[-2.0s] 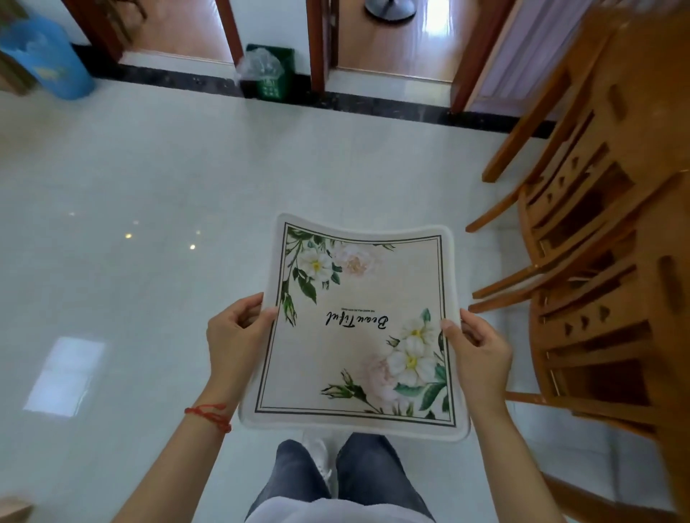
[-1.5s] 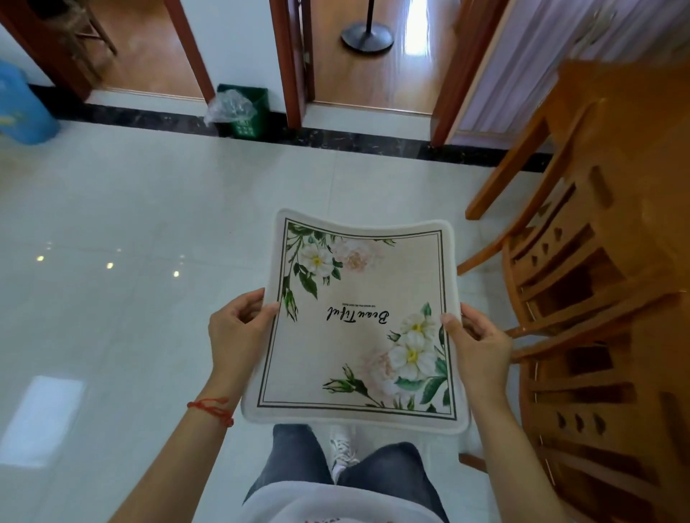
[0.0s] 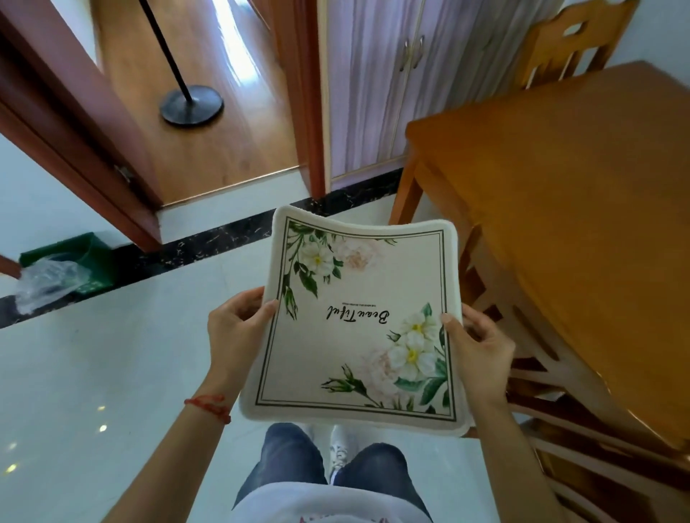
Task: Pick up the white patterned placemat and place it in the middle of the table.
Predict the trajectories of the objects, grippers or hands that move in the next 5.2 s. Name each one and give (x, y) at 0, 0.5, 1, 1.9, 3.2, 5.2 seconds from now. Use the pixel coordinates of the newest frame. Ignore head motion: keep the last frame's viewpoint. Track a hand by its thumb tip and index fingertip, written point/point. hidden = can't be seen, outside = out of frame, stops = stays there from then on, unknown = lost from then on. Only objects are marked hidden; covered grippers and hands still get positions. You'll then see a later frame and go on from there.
white floral placemat with "Beautiful" lettering: (360, 317) (423, 268) (470, 259) (659, 264) (647, 270) (647, 267)
left hand: (278, 300)/(277, 285) (354, 228)/(358, 216) (416, 201)/(426, 189) (600, 192)/(615, 174) (606, 218)/(609, 208) (586, 229)/(589, 221)
right hand: (443, 315)/(451, 301) (507, 300)/(521, 288) (550, 318)/(570, 310) outside outside outside

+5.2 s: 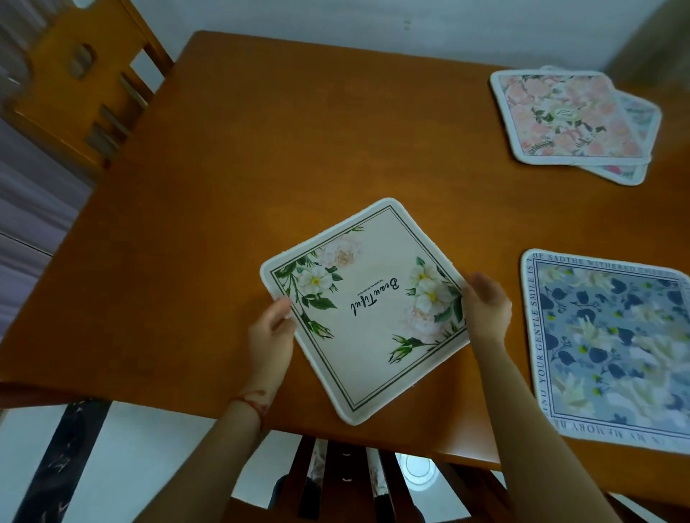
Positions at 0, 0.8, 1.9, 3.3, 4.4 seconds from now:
left hand: (293, 320)/(290, 299) (319, 250)/(317, 228) (298, 308)/(289, 285) (292, 316)/(284, 289) (303, 272)/(295, 252)
right hand: (466, 283)/(476, 272) (452, 347)/(470, 335) (450, 289)/(456, 271) (444, 289)/(456, 275) (442, 327)/(455, 308)

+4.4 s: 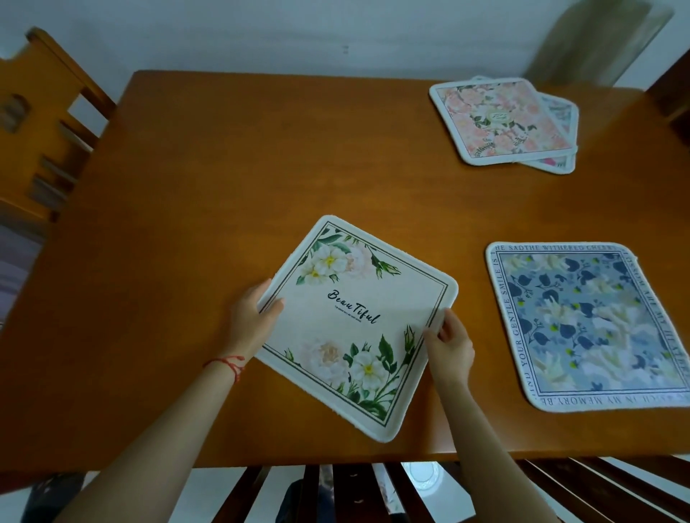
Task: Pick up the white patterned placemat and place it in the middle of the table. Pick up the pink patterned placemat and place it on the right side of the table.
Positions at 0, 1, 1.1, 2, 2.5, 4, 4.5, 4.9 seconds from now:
white floral placemat with "Beautiful" lettering: (351, 312) (353, 313) (355, 315) (361, 321) (361, 321) (358, 330) stops
left hand: (284, 298)/(272, 279) (280, 330)/(268, 311) (282, 335)/(270, 315) (286, 345)/(274, 324) (287, 347)/(274, 325) (329, 495)/(301, 423) outside outside
right hand: (426, 329)/(435, 309) (427, 330)/(426, 310) (428, 330)/(431, 308) (433, 336)/(435, 315) (434, 336)/(440, 314) (430, 488)/(443, 438) outside outside

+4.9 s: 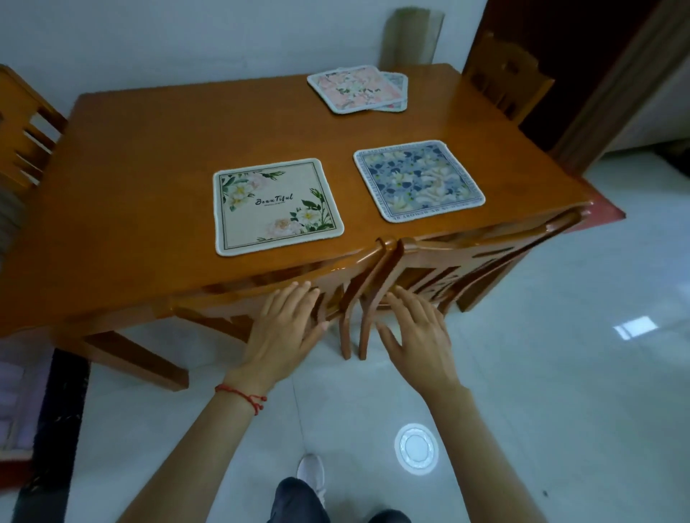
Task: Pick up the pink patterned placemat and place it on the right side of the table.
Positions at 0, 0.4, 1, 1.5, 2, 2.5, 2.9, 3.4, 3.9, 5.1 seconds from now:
left hand: (328, 312)/(310, 301) (451, 381)/(433, 350) (590, 477)/(553, 439) outside/(672, 474) outside outside outside outside outside (625, 80)/(594, 95)
right hand: (380, 320)/(389, 302) (518, 404)/(518, 390) outside outside outside outside outside outside outside (652, 81)/(644, 80)

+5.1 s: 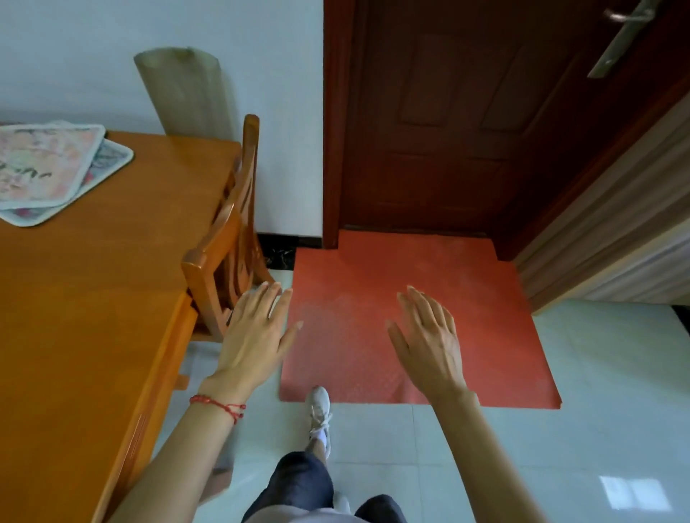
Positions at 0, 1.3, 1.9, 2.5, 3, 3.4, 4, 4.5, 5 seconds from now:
pink floral placemat: (24, 164) (24, 164) (24, 164) (24, 164) (22, 153) (29, 165) (34, 168) (58, 177) (85, 187)
left hand: (301, 309)/(282, 303) (203, 144)/(183, 163) (127, 156)/(112, 185) (64, 166)/(40, 189) (30, 181)/(10, 190) (31, 184)/(13, 189) (34, 196)/(19, 204) (51, 208)/(33, 216) (75, 220)/(58, 228)
right hand: (393, 318)/(402, 299) (261, 111)/(263, 113) (180, 111)/(177, 109) (111, 109)/(102, 100) (77, 120)/(73, 115) (82, 128)/(82, 128) (85, 125)/(81, 125) (116, 138)/(113, 136) (145, 148)/(141, 145)

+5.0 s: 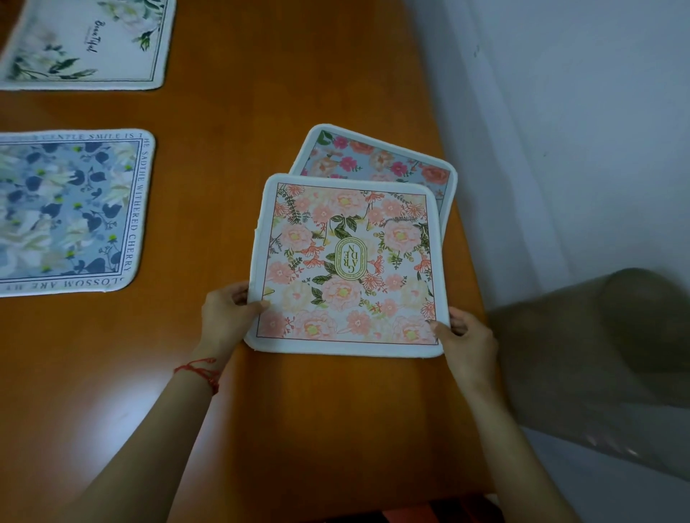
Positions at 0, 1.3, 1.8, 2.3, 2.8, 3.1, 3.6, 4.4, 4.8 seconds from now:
pink floral placemat: (350, 259) (348, 286) (326, 339) (306, 426) outside outside outside outside outside
left hand: (268, 301)/(258, 282) (253, 271)/(251, 260) (203, 347)/(199, 326) (128, 508)/(122, 478) outside outside unknown
right hand: (434, 323)/(442, 306) (436, 284)/(439, 277) (432, 340)/(436, 326) (434, 413)/(436, 395) (336, 510)/(335, 487) outside outside outside outside

